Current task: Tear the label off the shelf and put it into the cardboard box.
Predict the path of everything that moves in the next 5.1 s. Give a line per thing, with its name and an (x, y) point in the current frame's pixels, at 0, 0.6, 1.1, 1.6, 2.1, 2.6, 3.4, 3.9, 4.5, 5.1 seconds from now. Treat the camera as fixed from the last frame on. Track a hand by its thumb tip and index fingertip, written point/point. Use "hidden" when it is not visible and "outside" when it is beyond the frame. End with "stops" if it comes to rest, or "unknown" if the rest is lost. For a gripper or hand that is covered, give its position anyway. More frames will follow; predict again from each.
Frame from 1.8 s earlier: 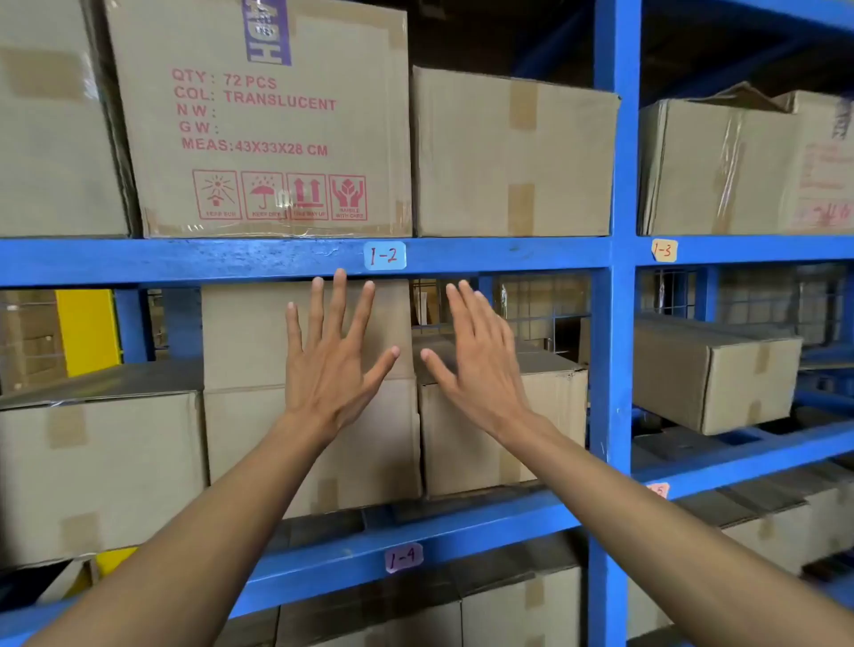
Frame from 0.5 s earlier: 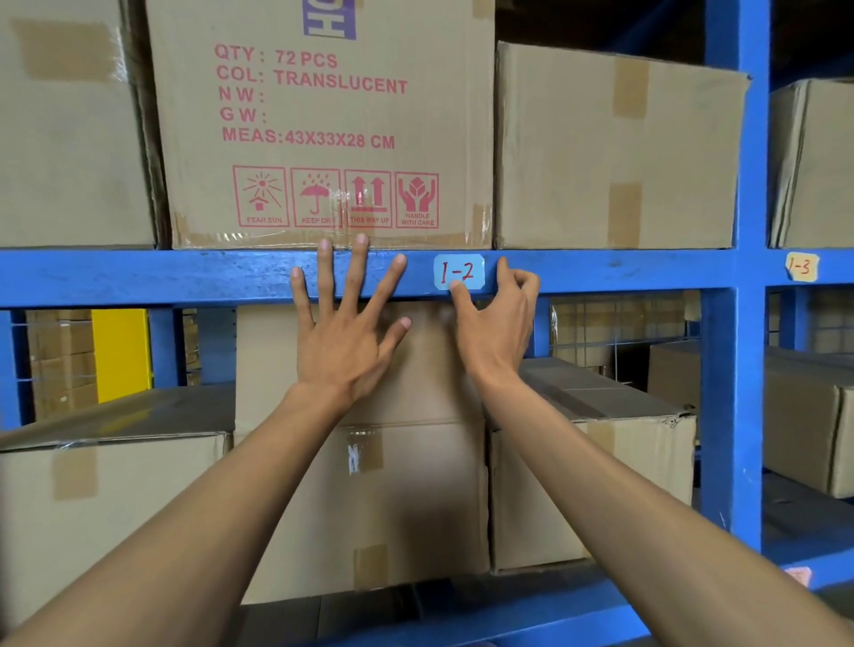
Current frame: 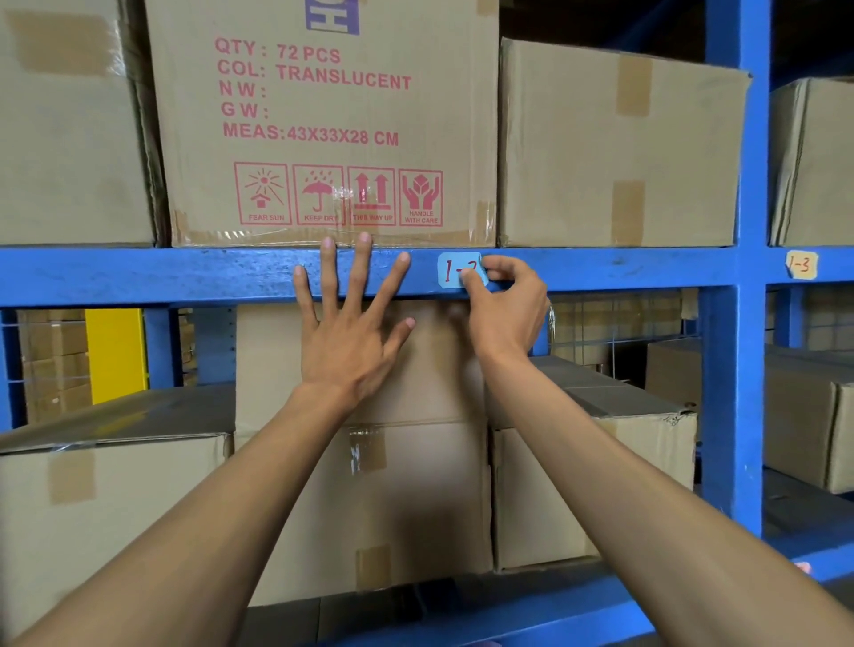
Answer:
light blue 1-2 label: (462, 269) (459, 270) (489, 299) (614, 498) (685, 619) outside outside outside outside outside
left hand: (411, 316)/(397, 251) (394, 288)/(391, 240) (406, 312)/(396, 254) (552, 536)/(536, 479) (599, 639)/(586, 583) outside/(652, 620) outside outside outside outside
right hand: (470, 265)/(483, 261) (474, 262)/(474, 265) (503, 297)/(511, 294) (638, 507)/(640, 503) (721, 627)/(719, 621) outside outside outside outside outside

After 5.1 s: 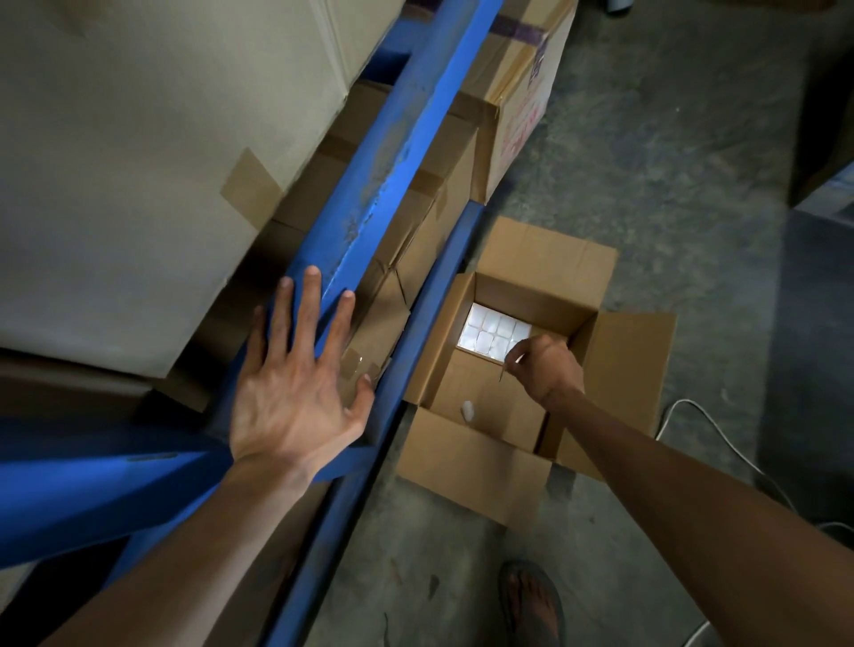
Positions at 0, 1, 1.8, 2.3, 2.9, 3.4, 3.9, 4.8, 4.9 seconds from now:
purple 1-4 label: hidden hidden hidden hidden hidden hidden (509, 375) (494, 347) (494, 345)

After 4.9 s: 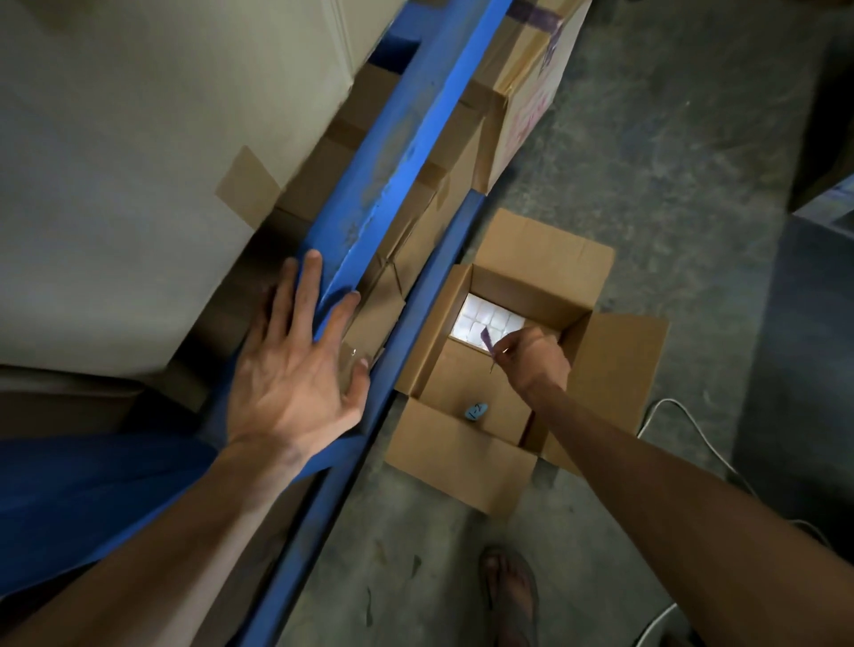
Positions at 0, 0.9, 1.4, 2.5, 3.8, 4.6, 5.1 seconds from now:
salmon pink 1-5 label: hidden hidden hidden hidden (551, 322) (510, 365) (473, 403)
left hand: (357, 362)/(341, 293) (370, 363)/(355, 281) unknown
right hand: (494, 343)/(499, 350) (482, 317)/(476, 320) unknown

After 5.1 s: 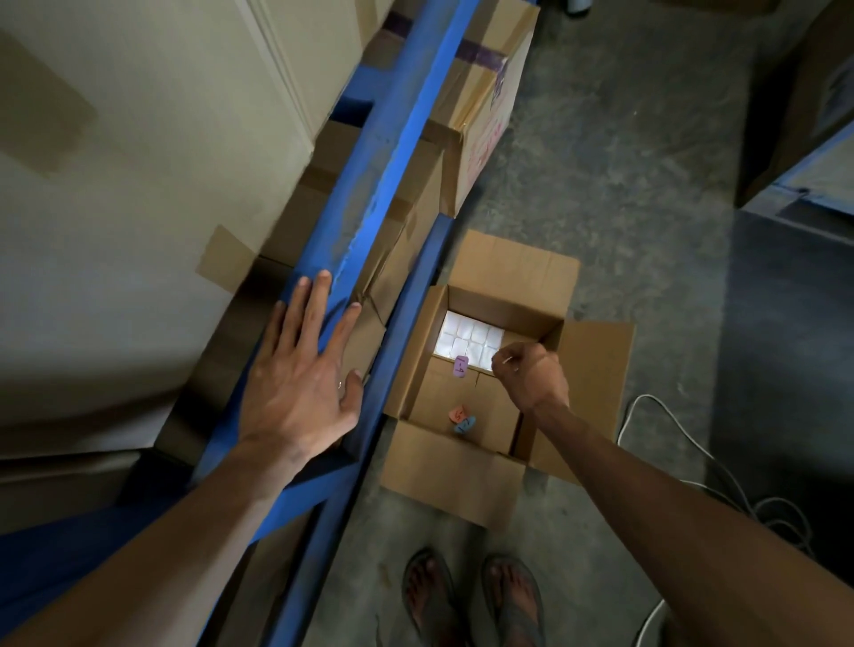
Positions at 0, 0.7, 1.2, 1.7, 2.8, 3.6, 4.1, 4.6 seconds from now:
left hand: (355, 372)/(344, 301) (293, 277)/(256, 170) unknown
right hand: (500, 359)/(493, 365) (446, 127)/(432, 70) unknown

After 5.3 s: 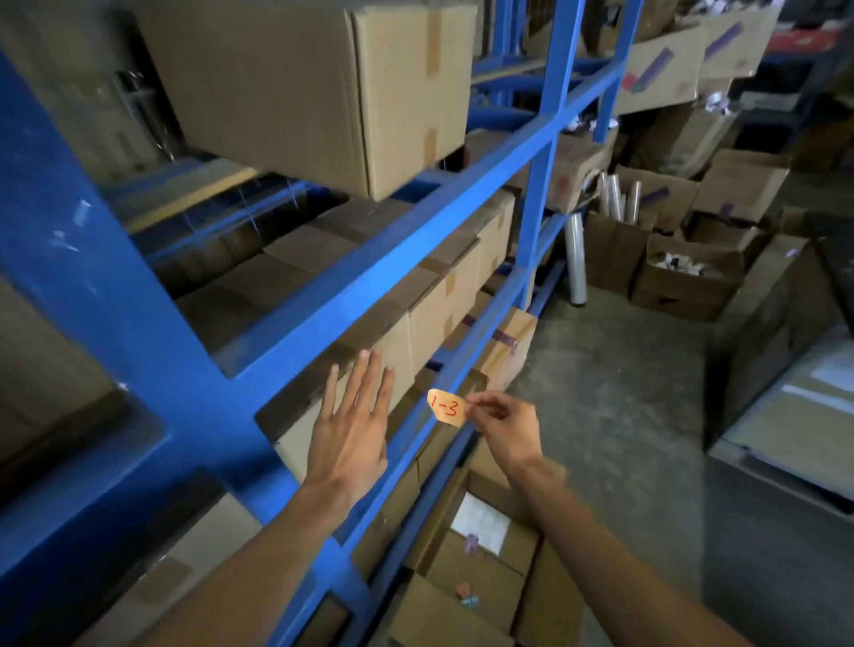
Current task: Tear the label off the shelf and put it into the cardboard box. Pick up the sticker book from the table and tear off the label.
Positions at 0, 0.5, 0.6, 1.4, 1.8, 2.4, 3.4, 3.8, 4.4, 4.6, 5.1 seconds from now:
pale orange 1-3 label: (447, 407) (477, 524) (478, 532) (478, 513) (465, 557) (465, 557) hidden hidden hidden hidden hidden
left hand: (368, 438)/(378, 367) (400, 516)/(408, 472) (395, 519)/(408, 475) (399, 518)/(407, 476) (400, 517)/(406, 477) (419, 518)/(417, 470) outside outside unknown
right hand: (468, 411)/(465, 405) (497, 535)/(488, 530) (495, 542)/(488, 538) (485, 526)/(486, 527) (492, 520)/(490, 523) (467, 505)/(467, 507) outside unknown

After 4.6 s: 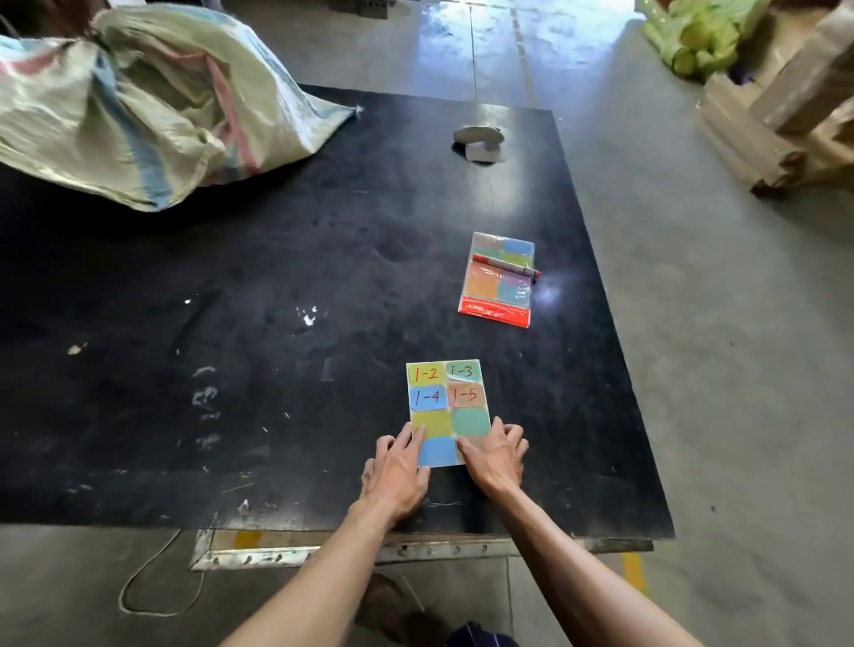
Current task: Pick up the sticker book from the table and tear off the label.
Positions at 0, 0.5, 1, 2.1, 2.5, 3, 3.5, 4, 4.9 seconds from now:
multicolored sticker sheet: (448, 412) (446, 413) (446, 414) outside hidden hidden hidden hidden hidden
teal green 1-3 label: (463, 371) (463, 371) (458, 369) outside hidden hidden hidden hidden hidden
left hand: (427, 461)/(418, 420) (423, 473)/(422, 429) (415, 482)/(420, 436) outside unknown
right hand: (456, 434)/(489, 427) (460, 430)/(482, 422) (455, 393)/(466, 412) outside unknown

